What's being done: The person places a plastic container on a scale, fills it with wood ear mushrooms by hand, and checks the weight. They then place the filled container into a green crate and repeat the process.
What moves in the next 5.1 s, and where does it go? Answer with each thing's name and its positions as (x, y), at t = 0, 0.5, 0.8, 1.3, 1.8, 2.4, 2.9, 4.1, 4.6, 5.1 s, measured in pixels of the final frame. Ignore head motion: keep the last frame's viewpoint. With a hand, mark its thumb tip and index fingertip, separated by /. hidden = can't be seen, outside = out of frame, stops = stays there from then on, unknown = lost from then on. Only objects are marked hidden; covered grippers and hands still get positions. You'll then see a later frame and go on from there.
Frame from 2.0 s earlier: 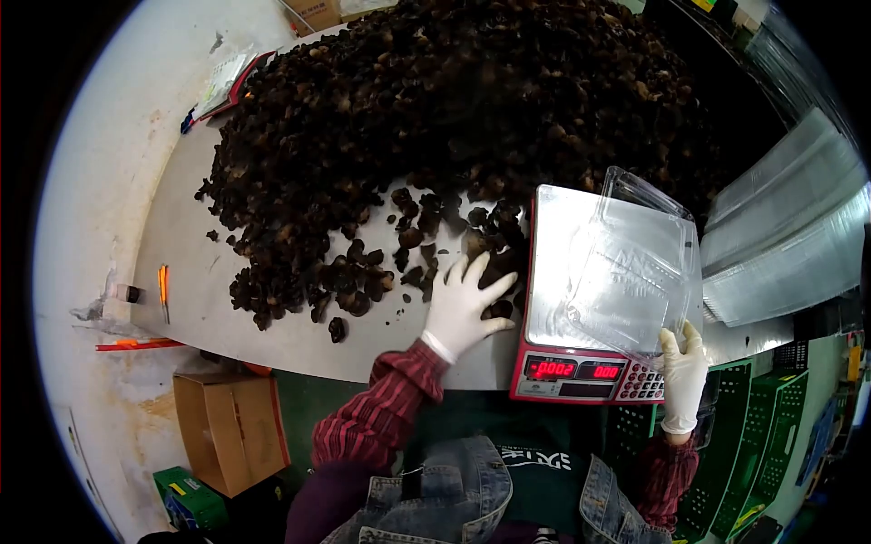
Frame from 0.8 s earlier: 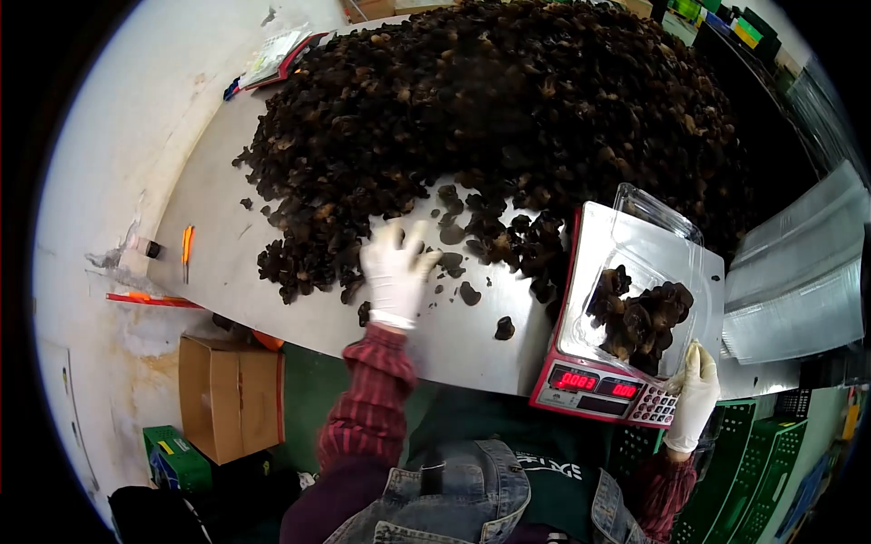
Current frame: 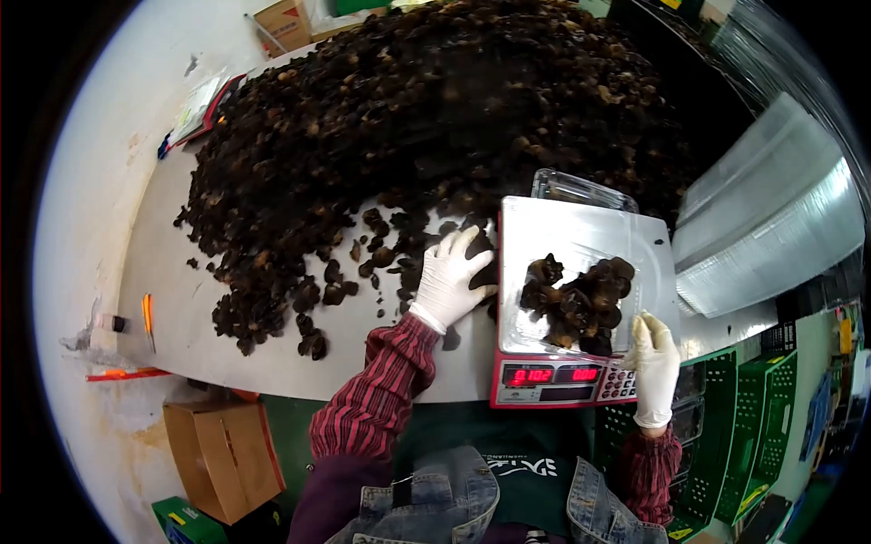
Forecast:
clear plastic clamshell container: (581, 269) (576, 269) (582, 260) (586, 260) (590, 262) (582, 249) (565, 267) (574, 267) (574, 267) (582, 271)
handful of wood ear mushrooms: (474, 253) (438, 262) (581, 296) hidden hidden hidden hidden hidden hidden hidden
handful of wood ear mushrooms: hidden hidden hidden hidden hidden hidden (267, 289) (551, 269) hidden hidden
left hand: (485, 287)/(484, 257) (453, 264)/(450, 253) (579, 312)/(595, 285) (582, 333)/(610, 291) (593, 314)/(603, 282) (614, 299)/(631, 281) (264, 293)/(254, 268) (540, 261)/(552, 245) (597, 287)/(614, 245) (576, 254)/(596, 237)
right hand: (637, 322)/(638, 316) (631, 318)/(650, 301) (633, 294)/(634, 269) (620, 316)/(635, 296) (642, 288)/(639, 294) (635, 221)/(639, 230) (569, 194)/(570, 191) (629, 316)/(630, 302) (652, 321)/(655, 304) (638, 310)/(648, 291)

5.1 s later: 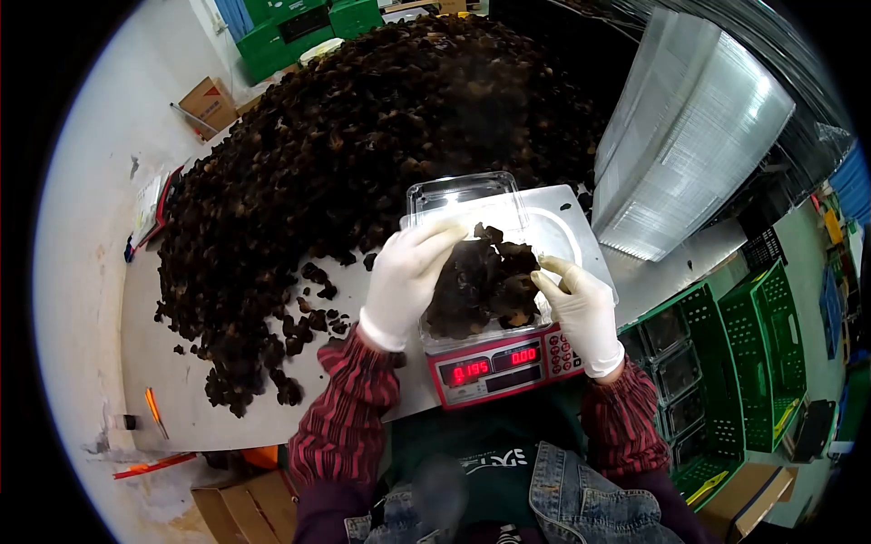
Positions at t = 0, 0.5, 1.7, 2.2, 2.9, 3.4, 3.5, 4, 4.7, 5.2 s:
clear plastic clamshell container: (475, 261) (476, 260) (475, 260) (471, 263) (471, 263) (475, 289) (475, 289) (652, 351) (650, 382) hidden
left hand: (446, 249)/(458, 228) (481, 220)/(488, 215) (419, 248)/(416, 247) (402, 242)/(414, 229) (365, 257)/(364, 238) (416, 327)/(412, 304) (424, 338)/(415, 314) (482, 353)/(482, 331) (387, 349)/(389, 340) (383, 234)/(388, 217)
right hand: (537, 280)/(544, 258) (552, 267)/(553, 256) (499, 193)/(504, 191) (520, 235)/(512, 220) (562, 301)/(559, 292) (553, 304)/(537, 296) (544, 313)/(542, 290) (702, 382)/(694, 369) (663, 389)/(659, 385) unknown

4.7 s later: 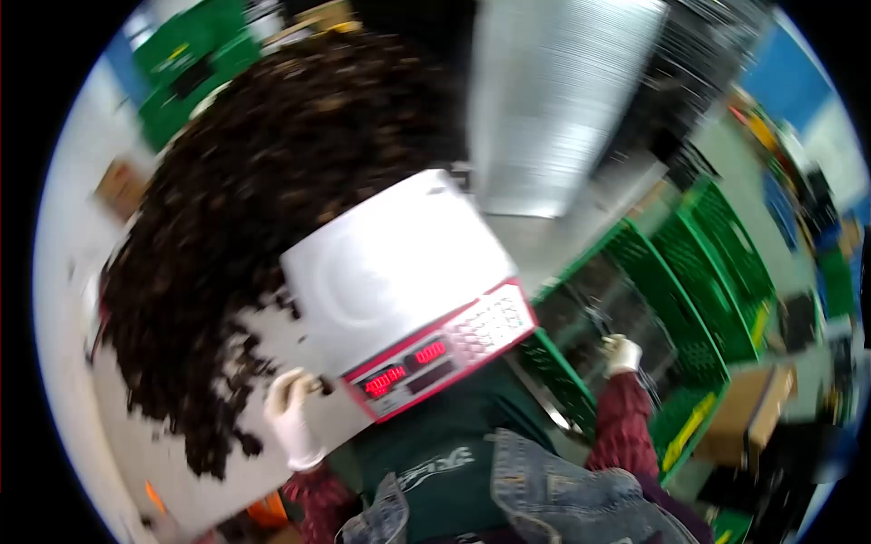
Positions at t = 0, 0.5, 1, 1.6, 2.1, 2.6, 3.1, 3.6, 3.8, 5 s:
left hand: (300, 381)/(300, 372) (273, 274)/(273, 257) (293, 326)/(285, 314) (236, 265)/(224, 242) unknown
right hand: (614, 336)/(609, 334) outside outside outside unknown

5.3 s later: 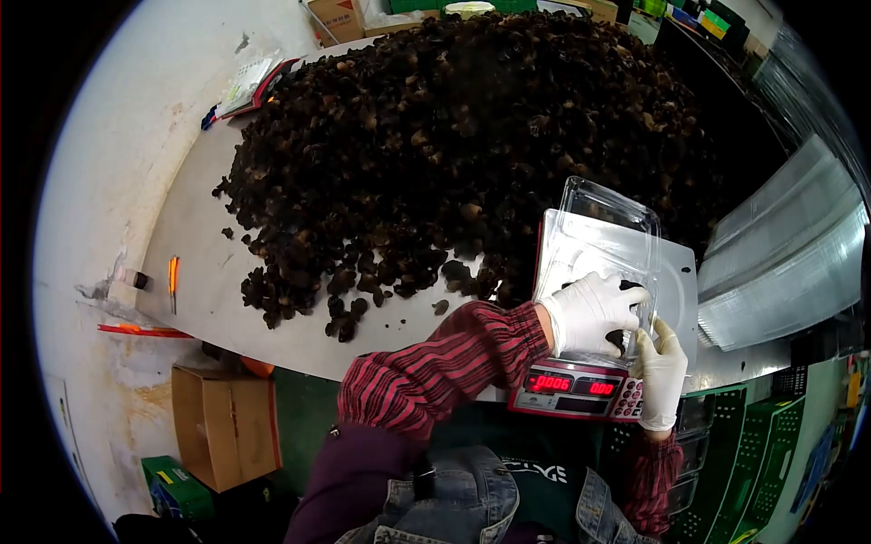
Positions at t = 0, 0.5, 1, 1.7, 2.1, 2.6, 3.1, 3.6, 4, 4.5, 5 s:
clear plastic clamshell container: (604, 265) (601, 277) (601, 277) (614, 282) (620, 285) (614, 288) (620, 292) (617, 284) (617, 284) (617, 286) (603, 317)
handful of wood ear mushrooms: (612, 309) (595, 305) (595, 305) hidden hidden hidden hidden hidden hidden hidden hidden
handful of wood ear mushrooms: hidden (407, 239) (475, 248) (633, 292) hidden hidden hidden hidden hidden hidden hidden
left hand: (616, 350)/(631, 326) (452, 257)/(439, 225) (475, 255)/(476, 238) (623, 314)/(639, 296) (543, 273)/(554, 251) (612, 350)/(646, 301) (604, 254)/(617, 237) (593, 342)/(588, 326) (435, 271)/(437, 263) (549, 227)/(549, 205) (543, 340)/(546, 297)
right hand: (641, 332)/(651, 317) (666, 332)/(662, 326) (668, 335)/(669, 328) (662, 314)/(669, 298) (691, 331)/(693, 323) (661, 341)/(666, 329) (662, 347)/(661, 337) (673, 353)/(670, 346) (679, 358)/(677, 349) (651, 345)/(646, 338) (648, 350)/(642, 335)

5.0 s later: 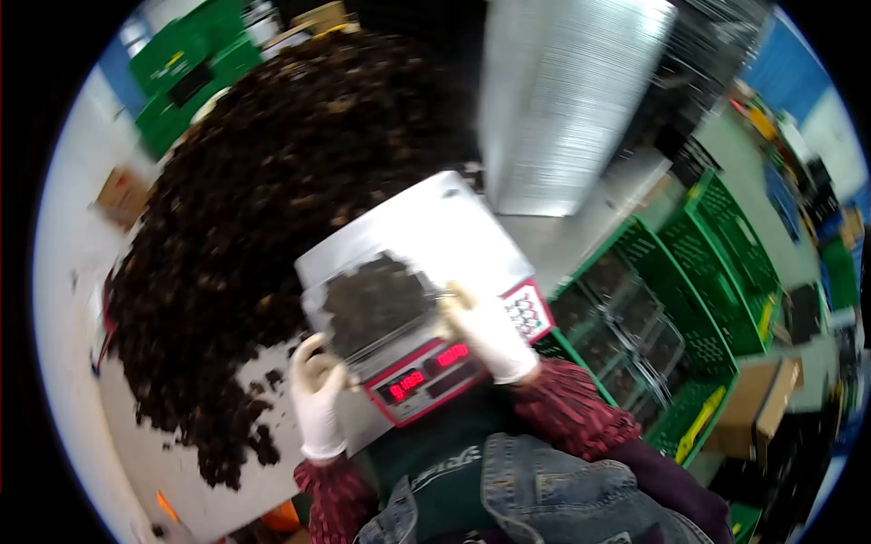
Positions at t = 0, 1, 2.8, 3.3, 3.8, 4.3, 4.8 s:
clear plastic clamshell container: (380, 310) (690, 378) hidden hidden hidden hidden hidden
clear plastic clamshell container: hidden hidden hidden hidden hidden (366, 282) (391, 273)
left hand: (343, 370)/(322, 337) (336, 371)/(340, 357) unknown
right hand: (439, 302)/(433, 291) (667, 379)/(667, 383) unknown

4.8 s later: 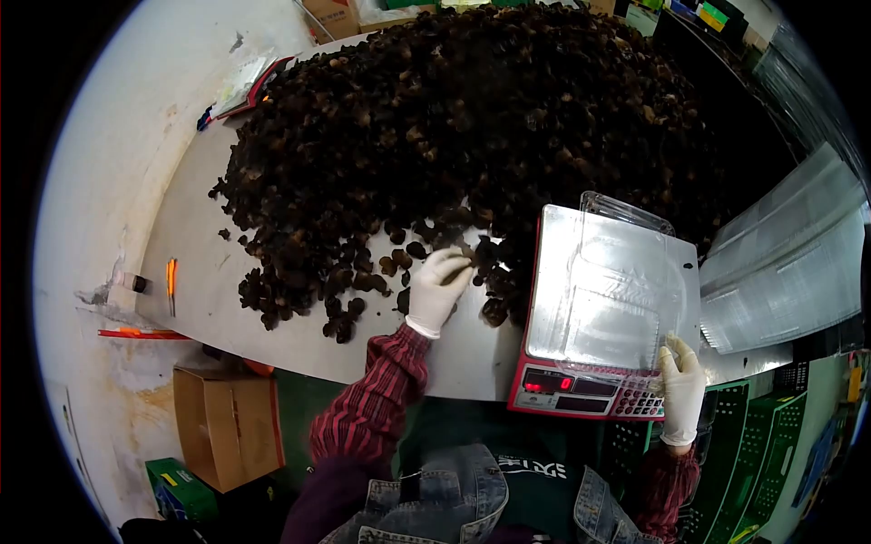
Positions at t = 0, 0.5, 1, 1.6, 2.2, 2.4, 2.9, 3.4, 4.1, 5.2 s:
clear plastic clamshell container: (616, 288) (601, 275) (597, 287) (596, 285) (600, 283) (597, 284) (594, 288) (594, 288) (593, 319) (698, 420)
handful of wood ear mushrooms: (460, 267) (622, 319) (602, 323) (602, 323) hidden hidden hidden hidden hidden hidden
handful of wood ear mushrooms: hidden hidden (495, 274) (502, 244) (617, 316) (617, 319) hidden hidden hidden hidden
left hand: (470, 273)/(472, 261) (615, 370)/(614, 357) (512, 288)/(514, 250) (522, 249)/(518, 236) (615, 365)/(644, 324) (614, 350)/(644, 318) (481, 317)/(485, 308) (493, 278)/(496, 264) (541, 349)/(544, 318) (531, 386)/(537, 383)
right hand: (663, 350)/(668, 337) (655, 338)/(659, 325) (669, 343)/(667, 337) (664, 344)/(668, 336) (659, 339)/(682, 318) (661, 340)/(681, 319) (691, 366)/(688, 360) (675, 363)/(672, 359) (655, 374)/(651, 346) (717, 409)/(712, 415)

